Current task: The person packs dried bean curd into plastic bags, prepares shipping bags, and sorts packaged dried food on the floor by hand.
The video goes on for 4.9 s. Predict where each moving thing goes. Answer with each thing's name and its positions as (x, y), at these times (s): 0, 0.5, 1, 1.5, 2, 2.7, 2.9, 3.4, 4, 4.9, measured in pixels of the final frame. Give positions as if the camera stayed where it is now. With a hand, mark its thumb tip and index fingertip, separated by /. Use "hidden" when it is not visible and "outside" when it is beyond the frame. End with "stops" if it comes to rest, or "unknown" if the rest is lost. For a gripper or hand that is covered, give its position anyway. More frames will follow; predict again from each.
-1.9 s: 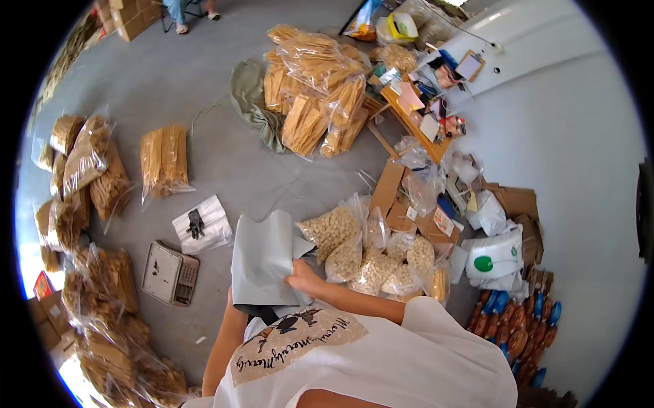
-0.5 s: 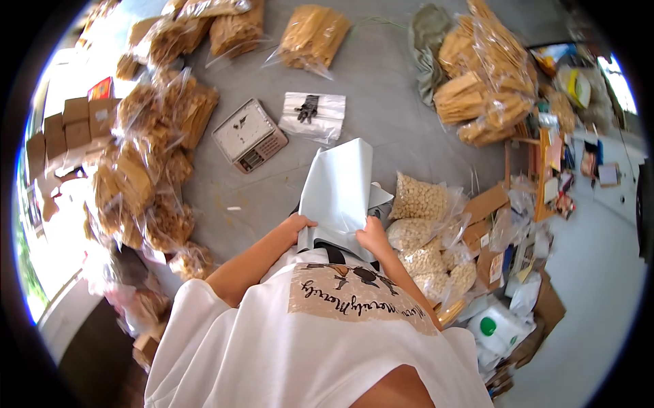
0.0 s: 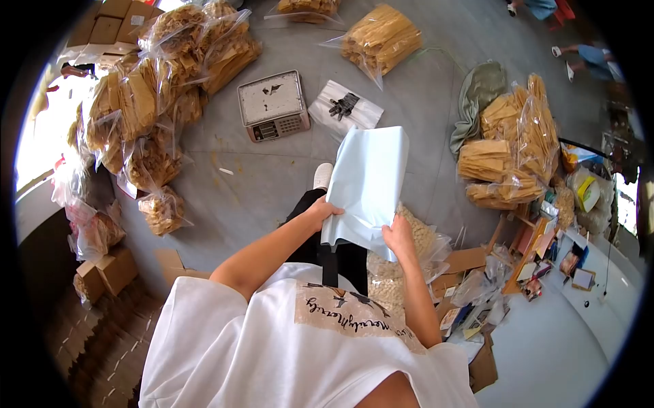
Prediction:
large grey-blue plastic mailer bag: (366, 186) (378, 125) (326, 184) (353, 194) (360, 188) (346, 154) (360, 140) (357, 117) stops
left hand: (342, 211)/(344, 198) (348, 149)/(355, 161) (323, 169)/(316, 174) (345, 201)/(325, 193) (327, 192)/(322, 188) (331, 162)/(329, 158) (345, 142)/(345, 141) (306, 155)/(298, 151) (228, 218)/(225, 212) (309, 165)/(310, 162)
right hand: (385, 225)/(389, 221) (386, 177)/(378, 169) (337, 194)/(333, 191) (342, 220)/(342, 219) (364, 214)/(354, 206) (378, 215)/(371, 187) (389, 197)/(388, 166) (369, 185)/(356, 162) (392, 219)/(388, 207) (417, 254)/(420, 248)

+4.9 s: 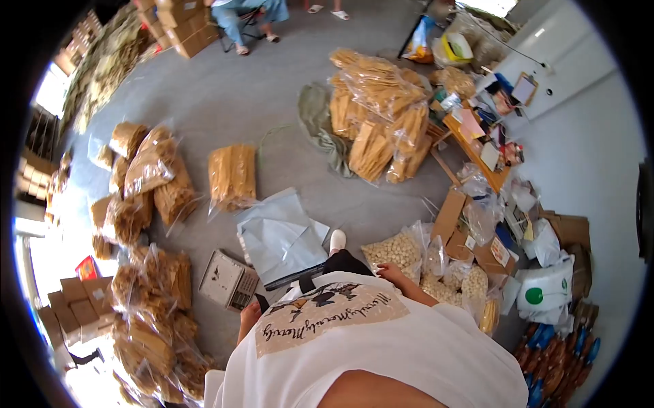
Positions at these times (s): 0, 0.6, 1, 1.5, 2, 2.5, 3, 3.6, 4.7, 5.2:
left hand: (255, 304)/(256, 301) (284, 242)/(280, 244) (288, 216)/(284, 216) (273, 142)/(270, 142) (353, 125)/(350, 122) (378, 148)/(375, 143) (330, 123)/(325, 120) (278, 150)/(274, 151) (266, 111)/(262, 112) (256, 148)/(254, 152)
right hand: (378, 274)/(377, 268) (410, 229)/(408, 224) (405, 249)/(404, 249) (378, 193)/(377, 188) (359, 267)/(361, 270) (346, 252)/(349, 253) (394, 245)/(395, 243) (395, 184)/(395, 186) (371, 132)/(369, 134) (358, 119)/(357, 121)

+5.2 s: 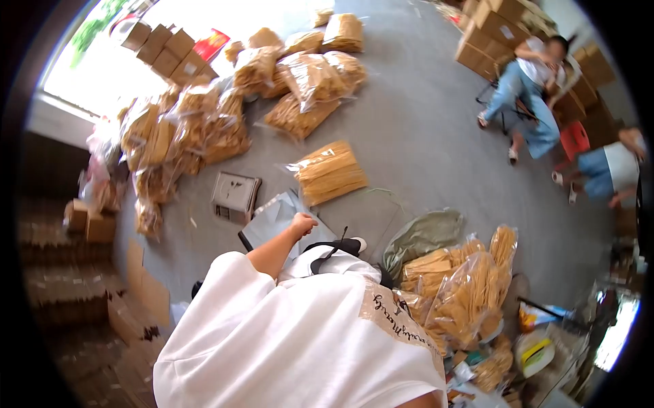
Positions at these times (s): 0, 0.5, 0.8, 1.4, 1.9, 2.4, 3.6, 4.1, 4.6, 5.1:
left hand: (317, 223)/(312, 223) (287, 273)/(281, 274) (285, 267)/(278, 271) (285, 264)/(279, 267) (283, 273)/(278, 276) (272, 279)/(265, 281) (260, 257)/(255, 257) (278, 282)/(274, 282) (233, 291)/(228, 297) (259, 359)/(264, 362)
right hand: (395, 308)/(395, 305) (397, 287)/(396, 283) (391, 279)/(391, 273) (400, 293)/(400, 287) (391, 295)/(393, 290) (389, 292)/(388, 288) (350, 346)/(352, 341) (334, 349)/(336, 344) (348, 335)/(347, 330) (311, 264)/(312, 258)

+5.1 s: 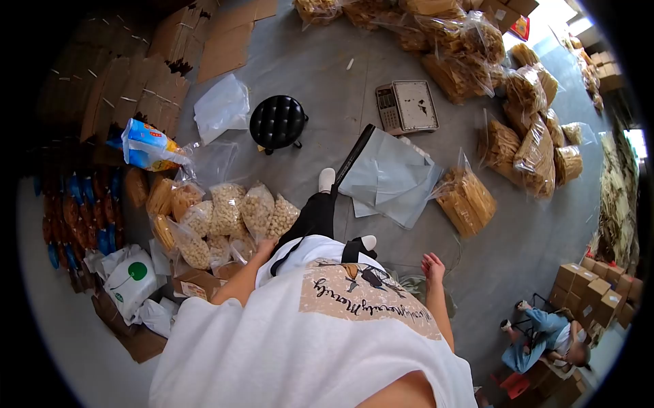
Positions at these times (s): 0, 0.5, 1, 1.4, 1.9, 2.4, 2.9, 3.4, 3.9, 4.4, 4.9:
left hand: (277, 239)/(273, 243) (249, 129)/(246, 139) (259, 84)/(254, 91) (249, 50)/(244, 54) (223, 0)/(219, 2) outside outside outside outside outside outside
right hand: (429, 258)/(430, 253) (376, 154)/(377, 150) (388, 101)/(386, 104) (353, 3)/(352, 4) (311, 4)/(311, 7) outside outside outside outside outside outside

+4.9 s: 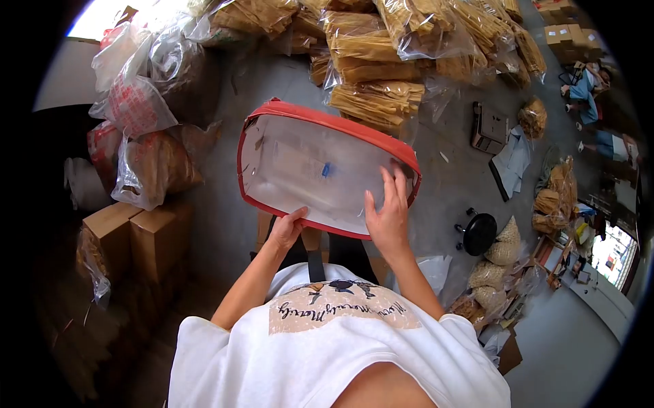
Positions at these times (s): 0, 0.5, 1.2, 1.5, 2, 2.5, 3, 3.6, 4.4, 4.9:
red box with white interior: (327, 168) (357, 181) (366, 209) (361, 202) (356, 212) (331, 195) (294, 153) (264, 153) (351, 208) (430, 250)
stack of clear plastic bags: (327, 171) (361, 204) (338, 229) (319, 260) (327, 237) (309, 197) (254, 181) (228, 166) (350, 228) (426, 249)
left hand: (306, 210)/(305, 199) (325, 228)/(324, 211) (332, 238)/(343, 221) (326, 239)/(337, 223) (320, 238)/(330, 225) (291, 213)/(302, 207) (255, 174)/(267, 171) (238, 179)/(248, 181) (299, 237)/(296, 214) (392, 265)/(391, 250)
right hand: (372, 193)/(387, 168) (401, 211)/(416, 191) (396, 237)/(414, 201) (381, 271)/(376, 251) (398, 245)/(409, 214) (369, 210)/(397, 169) (307, 216)/(305, 189) (226, 235)/(219, 188) (382, 245)/(394, 229) (431, 292)/(433, 288)

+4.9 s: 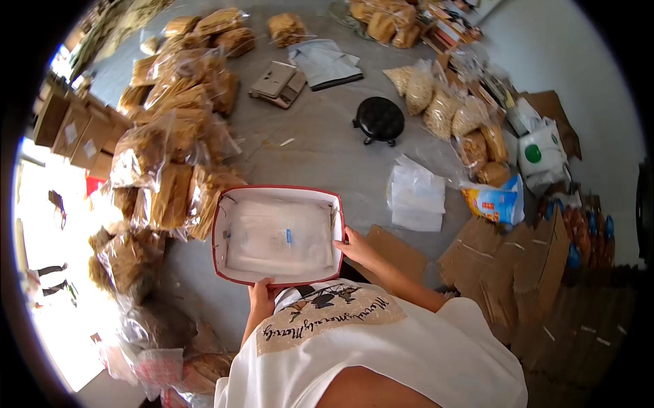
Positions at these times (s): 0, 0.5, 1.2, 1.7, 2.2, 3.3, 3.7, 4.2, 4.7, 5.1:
red box with white interior: (278, 235) (301, 194) (319, 114) (342, 76) (367, 55) (380, 45) (407, 68) (438, 88) stops
stack of clear plastic bags: (278, 237) (307, 192) (321, 110) (346, 72) (371, 52) (383, 42) (410, 65) (442, 85) stops
left hand: (270, 280)/(264, 272) (295, 210)/(290, 205) (311, 90)/(306, 90) (348, 44)/(345, 47) (369, 19)/(364, 21) (383, 13)/(382, 16) (394, 18)/(383, 20) (357, 14)/(345, 16) (375, 10)/(363, 11) (364, 1)/(360, 5)
right hand: (335, 242)/(338, 234) (372, 202)/(374, 206) (377, 110)/(378, 113) (398, 64)/(398, 67) (408, 44)/(408, 48) (413, 35)/(412, 40) (432, 57)/(431, 59) (445, 71)/(447, 76) (440, 48)/(439, 52) (427, 29)/(427, 33)

